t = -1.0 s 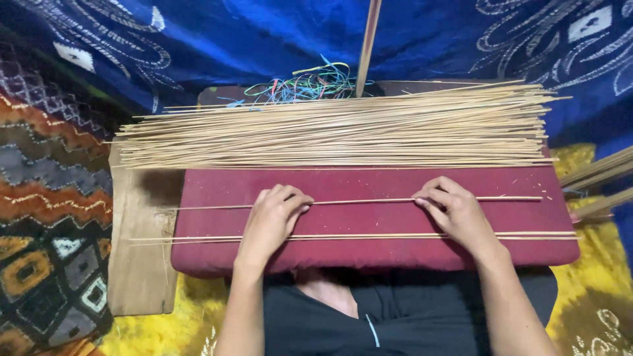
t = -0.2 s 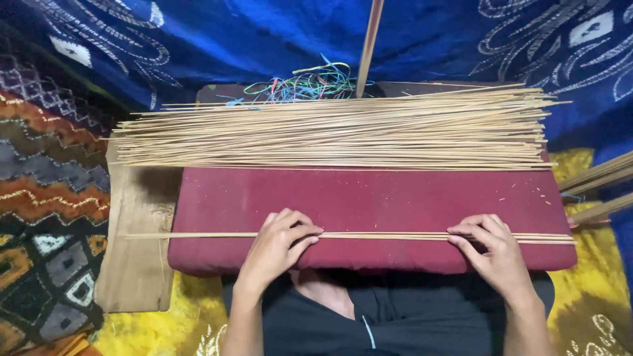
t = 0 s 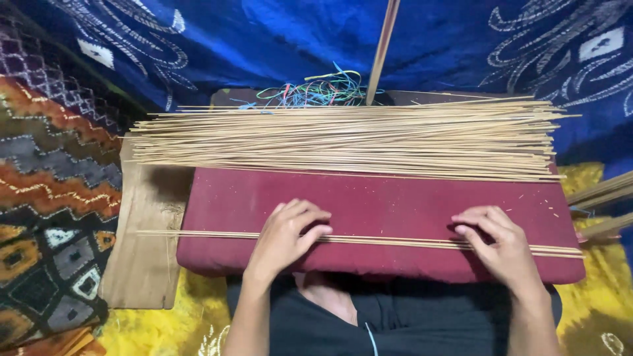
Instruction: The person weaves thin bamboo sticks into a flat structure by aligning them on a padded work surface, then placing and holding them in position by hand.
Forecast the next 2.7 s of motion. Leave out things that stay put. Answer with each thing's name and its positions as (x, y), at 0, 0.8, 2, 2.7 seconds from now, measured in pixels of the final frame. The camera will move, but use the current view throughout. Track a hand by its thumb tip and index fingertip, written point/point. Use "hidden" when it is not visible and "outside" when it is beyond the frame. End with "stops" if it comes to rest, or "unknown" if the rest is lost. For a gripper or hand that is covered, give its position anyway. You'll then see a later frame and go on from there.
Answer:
thin bamboo stick: hidden hidden (210, 186) (230, 163)
left hand: (329, 230)/(327, 218) (370, 149)/(372, 145) (357, 162)/(361, 162) (355, 163)/(356, 161)
right hand: (460, 232)/(456, 220) (430, 142)/(432, 141) (405, 164)/(400, 164) (402, 167)/(395, 162)

